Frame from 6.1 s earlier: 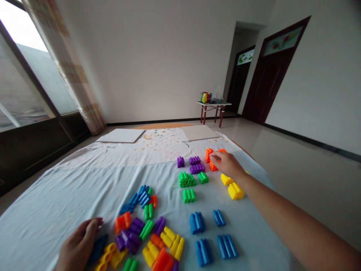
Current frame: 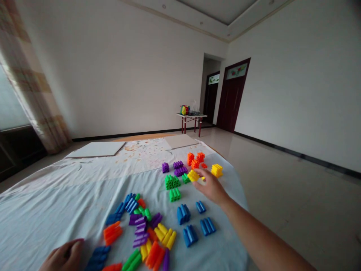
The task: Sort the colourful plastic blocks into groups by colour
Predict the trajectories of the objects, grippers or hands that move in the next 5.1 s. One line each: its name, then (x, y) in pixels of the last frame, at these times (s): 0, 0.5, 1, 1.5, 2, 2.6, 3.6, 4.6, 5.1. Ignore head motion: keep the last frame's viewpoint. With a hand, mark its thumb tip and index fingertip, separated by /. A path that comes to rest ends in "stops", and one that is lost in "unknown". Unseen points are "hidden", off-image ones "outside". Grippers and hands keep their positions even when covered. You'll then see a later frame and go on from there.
yellow plastic block: (193, 176) (218, 164) (217, 163) (218, 167) stops
orange plastic block: (155, 256) (155, 256) (155, 256) (157, 260) (137, 245) (140, 256) (141, 269) (186, 180) (197, 158)
yellow plastic block: (161, 232) (161, 232) (161, 232) (161, 232) (150, 215) (155, 213) stops
yellow plastic block: (169, 239) (169, 239) (169, 239) (166, 243) (159, 234) (151, 226) stops
right hand: (196, 183)/(194, 171) (218, 165)/(219, 160) (212, 163)/(212, 158) outside/(157, 246) (143, 249)/(139, 236) (137, 270)/(140, 257) outside/(133, 264) (190, 186)/(183, 174) (199, 161)/(196, 160)

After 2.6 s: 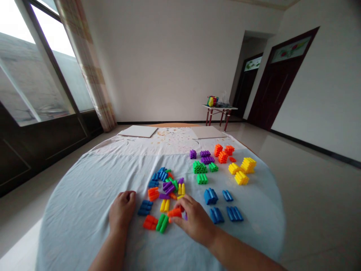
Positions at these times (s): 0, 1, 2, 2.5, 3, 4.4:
orange plastic block: (175, 213) (176, 223) (213, 167) (225, 150) (225, 147) hidden
orange plastic block: (153, 193) (153, 193) (153, 193) (153, 193) (153, 193) (160, 210)
right hand: (173, 221)/(175, 214) (180, 232)/(170, 217) (219, 172)/(212, 161) (227, 153)/(223, 151) (227, 149)/(222, 144) (154, 222)/(157, 213)

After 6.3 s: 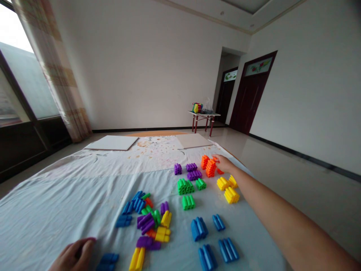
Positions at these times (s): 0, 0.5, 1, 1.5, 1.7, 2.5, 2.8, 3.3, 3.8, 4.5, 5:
purple plastic block: hidden hidden hidden hidden hidden hidden hidden (144, 248) (148, 260) (156, 223) (178, 165)
blue plastic block: (138, 205) (138, 205) (138, 205) (138, 205) (136, 207) (137, 228) hidden hidden hidden hidden hidden
right hand: (216, 165)/(210, 157) (216, 166)/(212, 160) (219, 166)/(215, 159) (155, 202)/(149, 194) (131, 216)/(132, 202) outside (132, 253)/(125, 243) (148, 245)/(140, 238) (147, 269)/(144, 251) (156, 236)/(155, 215) (179, 166)/(180, 164)

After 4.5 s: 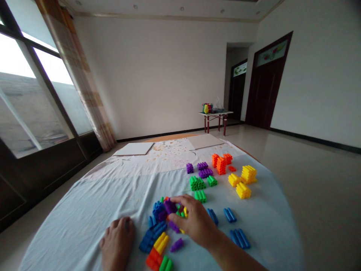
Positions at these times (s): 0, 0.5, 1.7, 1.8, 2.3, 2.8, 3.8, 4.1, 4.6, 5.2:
purple plastic block: (170, 207) (190, 164) stops
purple plastic block: hidden (164, 216) (165, 216) (164, 218) (166, 231) (175, 225) (206, 170) (204, 170) hidden hidden
right hand: (171, 217)/(169, 201) (190, 164)/(191, 163) (165, 219)/(160, 219) (164, 223)/(158, 223) (162, 242)/(159, 232) (178, 237)/(166, 219) (210, 171)/(203, 168) (207, 173)/(200, 170) (193, 184)/(187, 182) (174, 231)/(166, 228)

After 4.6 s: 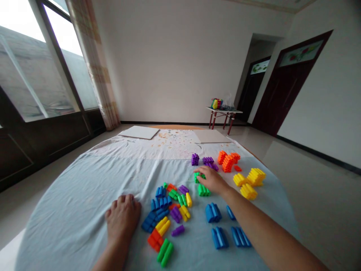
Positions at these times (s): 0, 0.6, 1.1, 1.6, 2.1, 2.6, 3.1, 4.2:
purple plastic block: (176, 215) (173, 213) (174, 219) (192, 181) (214, 163) (210, 164) stops
right hand: (200, 177)/(194, 173) (176, 217)/(168, 212) (178, 227)/(169, 219) (196, 189)/(186, 176) (219, 167)/(211, 160) (216, 167)/(208, 162) (221, 172)/(214, 170) (211, 210)/(202, 207)

